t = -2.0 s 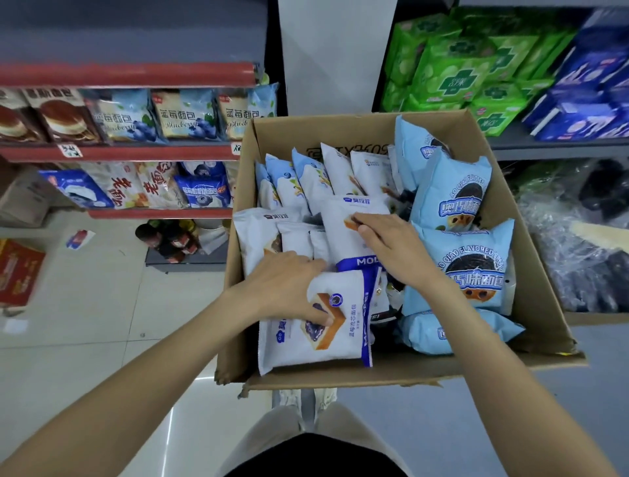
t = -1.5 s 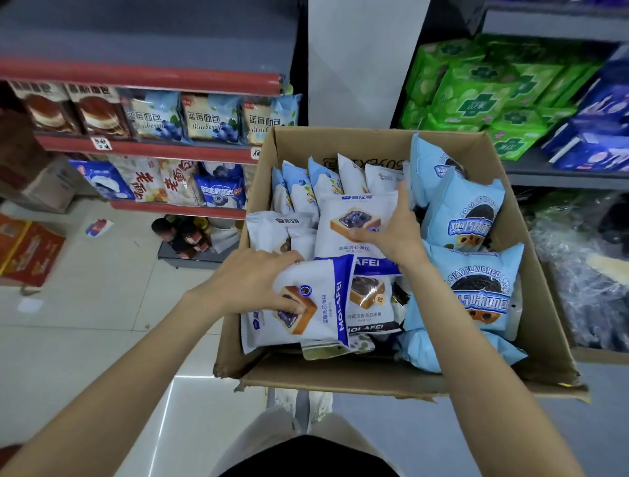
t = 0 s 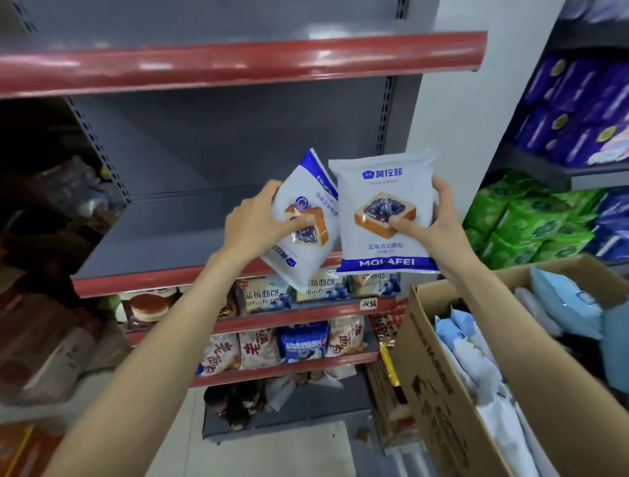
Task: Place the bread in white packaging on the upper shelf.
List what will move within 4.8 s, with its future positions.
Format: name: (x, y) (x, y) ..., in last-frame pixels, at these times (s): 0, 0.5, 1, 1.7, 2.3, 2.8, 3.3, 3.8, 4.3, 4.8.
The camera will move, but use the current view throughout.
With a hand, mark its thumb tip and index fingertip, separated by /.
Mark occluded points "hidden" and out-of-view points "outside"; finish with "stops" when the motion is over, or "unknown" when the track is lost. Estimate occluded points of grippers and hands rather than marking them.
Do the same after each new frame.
white Molafei blueberry bread packet: (305, 221) (329, 191) (326, 167) (332, 157) stops
white Molafei blueberry bread packet: (384, 213) (389, 191) (363, 176) stops
white Molafei chocolate bread packet: (554, 422) (554, 422) (554, 422) (554, 422) (554, 422) (568, 440) (562, 424) (493, 275) (356, 178) (339, 164)
white Molafei chocolate bread packet: (586, 424) (586, 424) (586, 424) (586, 424) (586, 424) (608, 453) (609, 451) (536, 294) (397, 182) (363, 184)
left hand: (314, 212)/(287, 192) (325, 181)/(311, 181) (331, 174)/(323, 166) (362, 163)/(364, 157) (502, 369)/(501, 344) (555, 408)/(512, 388) (554, 416)/(560, 370) (468, 269)/(473, 248) (357, 160)/(356, 157) (355, 168)/(334, 165)
right hand: (391, 220)/(419, 181) (396, 188)/(417, 172) (369, 178)/(389, 156) (390, 195)/(392, 184) (530, 385)/(526, 359) (567, 407)/(577, 378) (591, 441)/(607, 418) (524, 286)/(544, 267) (392, 177)/(422, 167) (356, 180)/(384, 170)

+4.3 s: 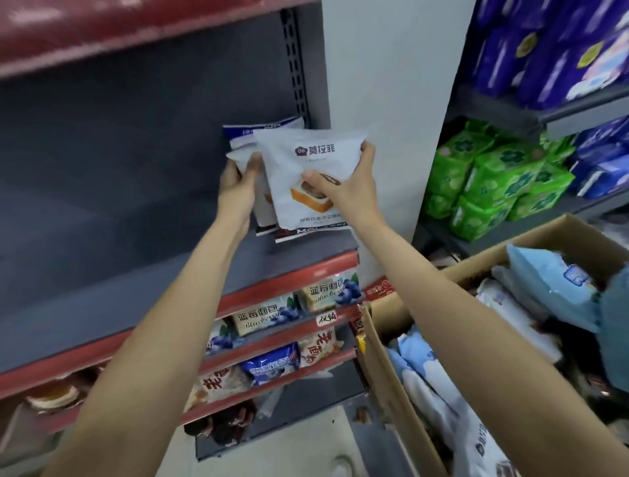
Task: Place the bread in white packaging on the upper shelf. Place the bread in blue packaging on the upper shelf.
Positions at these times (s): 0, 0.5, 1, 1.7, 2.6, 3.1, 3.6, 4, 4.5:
white Molafei chocolate bread packet: (255, 187) (235, 169) (229, 167) stops
white Molafei chocolate bread packet: (313, 182) (278, 184) (273, 167) stops
white Molafei chocolate bread packet: (484, 447) (484, 447) (484, 447) (492, 476) (296, 223) (299, 214) stops
left hand: (257, 156)/(258, 151) (261, 166)/(239, 162) (315, 253)/(313, 239) outside/(497, 420) (281, 262)/(239, 218) (287, 251)/(254, 208) (355, 294)/(363, 277) (476, 342)/(491, 326) (599, 312)/(548, 277)
right hand: (306, 176)/(348, 149) (265, 182)/(306, 157) (347, 263)/(348, 233) outside/(490, 414) (328, 224)/(353, 176) (329, 214)/(342, 167) (400, 291)/(395, 288) (566, 386)/(555, 371) outside

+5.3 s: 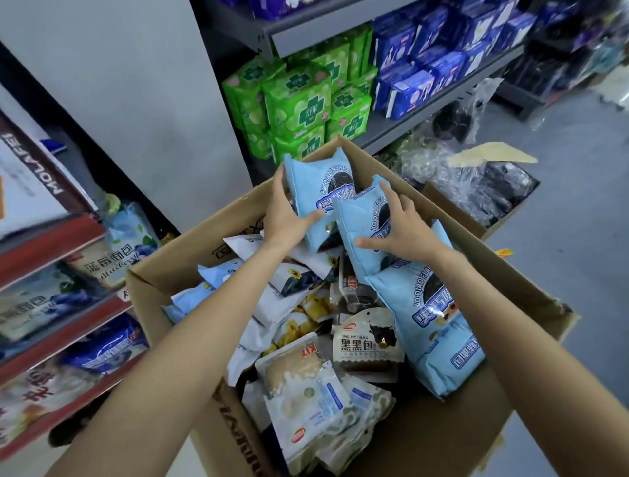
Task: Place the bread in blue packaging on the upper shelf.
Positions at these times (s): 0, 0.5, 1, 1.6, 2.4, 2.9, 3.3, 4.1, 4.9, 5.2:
light blue cookie bread packet: (322, 195) (226, 201) outside outside outside outside stops
light blue cookie bread packet: (369, 228) (338, 220) outside outside outside outside stops
light blue cookie bread packet: (421, 295) (421, 295) (421, 295) (421, 295) (421, 295) (421, 295) (421, 295) (425, 286) (310, 268) (335, 270)
light blue cookie bread packet: (454, 356) (454, 356) (454, 356) (454, 356) (454, 356) (454, 356) (454, 356) (463, 339) (442, 354) (436, 351)
left hand: (326, 211)/(282, 167) (220, 222)/(164, 187) outside outside outside outside (73, 359)/(87, 347) (415, 291)/(382, 272) (292, 274)/(274, 254) (320, 284)/(299, 259)
right hand: (352, 241)/(381, 180) (329, 218)/(349, 166) outside outside outside outside (196, 342)/(184, 338) (413, 389)/(454, 318) (431, 366)/(415, 328) (433, 371)/(415, 314)

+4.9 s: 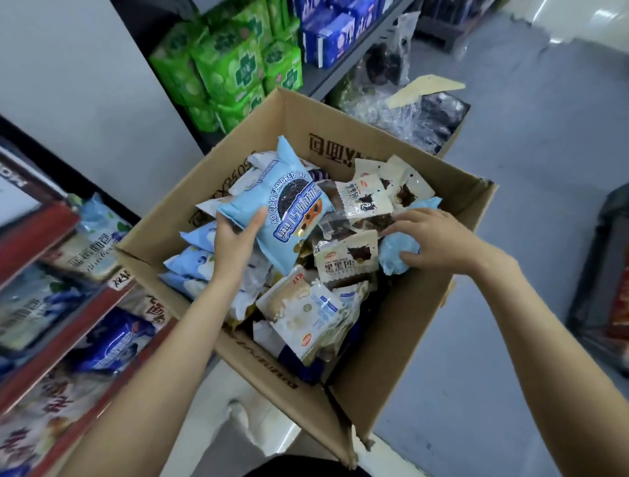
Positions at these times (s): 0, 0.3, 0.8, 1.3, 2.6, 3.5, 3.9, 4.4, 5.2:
light blue cookie bread packet: (283, 205) (307, 202) (305, 191) (99, 235) outside outside outside outside outside
light blue cookie bread packet: (405, 241) (404, 247) (419, 207) (253, 245) outside outside outside outside outside
left hand: (269, 207)/(248, 199) (295, 212)/(272, 200) (302, 204)/(273, 190) (65, 242)/(47, 235) outside outside outside outside outside
right hand: (399, 253)/(381, 230) (404, 264)/(381, 225) (389, 237)/(401, 183) (258, 192)/(266, 187) outside outside outside outside outside

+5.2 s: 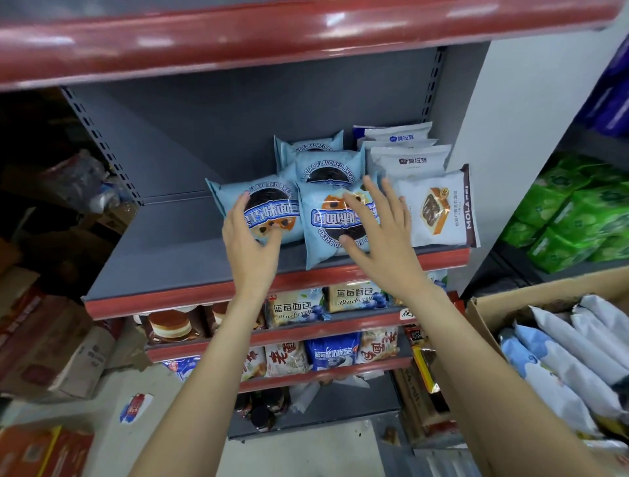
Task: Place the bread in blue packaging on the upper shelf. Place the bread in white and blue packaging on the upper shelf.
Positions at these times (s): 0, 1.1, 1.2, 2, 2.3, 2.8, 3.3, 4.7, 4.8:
light blue cookie bread packet: (339, 218) (354, 225) stops
white XianOu blueberry toast packet: hidden (607, 341) (607, 341) (613, 352) (612, 341) (593, 344) (525, 299) (129, 207) (133, 201)
white XianOu blueberry toast packet: hidden outside outside (622, 324) outside outside outside (170, 184) (162, 192)
left hand: (274, 226)/(247, 194) (595, 346)/(573, 316) (594, 334)/(566, 309) (603, 330)/(564, 312) (600, 306)/(601, 299) (609, 313)/(581, 307) (560, 304)/(525, 279) (90, 212)/(72, 197) (110, 204)/(92, 191)
right hand: (342, 230)/(346, 192) outside (626, 347)/outside (620, 328)/outside outside/(626, 306) outside/(622, 306) outside (184, 188)/(194, 160) (177, 195)/(186, 168)

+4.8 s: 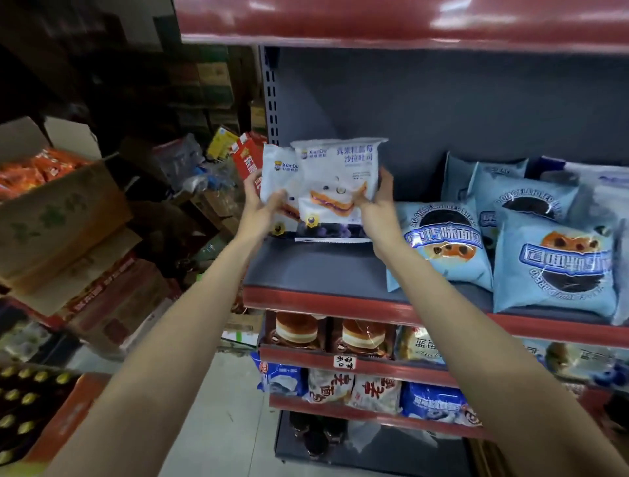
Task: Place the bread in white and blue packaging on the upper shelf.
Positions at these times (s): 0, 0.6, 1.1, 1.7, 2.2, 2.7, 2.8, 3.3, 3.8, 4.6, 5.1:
white XianOu blueberry toast packet: (282, 192) (299, 152) (310, 159) stops
white XianOu blueberry toast packet: (336, 190) (320, 192) (314, 213) stops
white and blue XianOu toast packet: outside outside outside outside outside outside outside outside outside outside (486, 450)
left hand: (284, 191)/(265, 175) (289, 175)/(271, 164) (298, 210)/(303, 198) (493, 436)/(514, 430) outside outside outside outside outside outside (399, 356)/(403, 355)
right hand: (358, 196)/(370, 169) (337, 196)/(353, 167) (337, 230)/(334, 211) outside outside outside outside outside outside outside outside

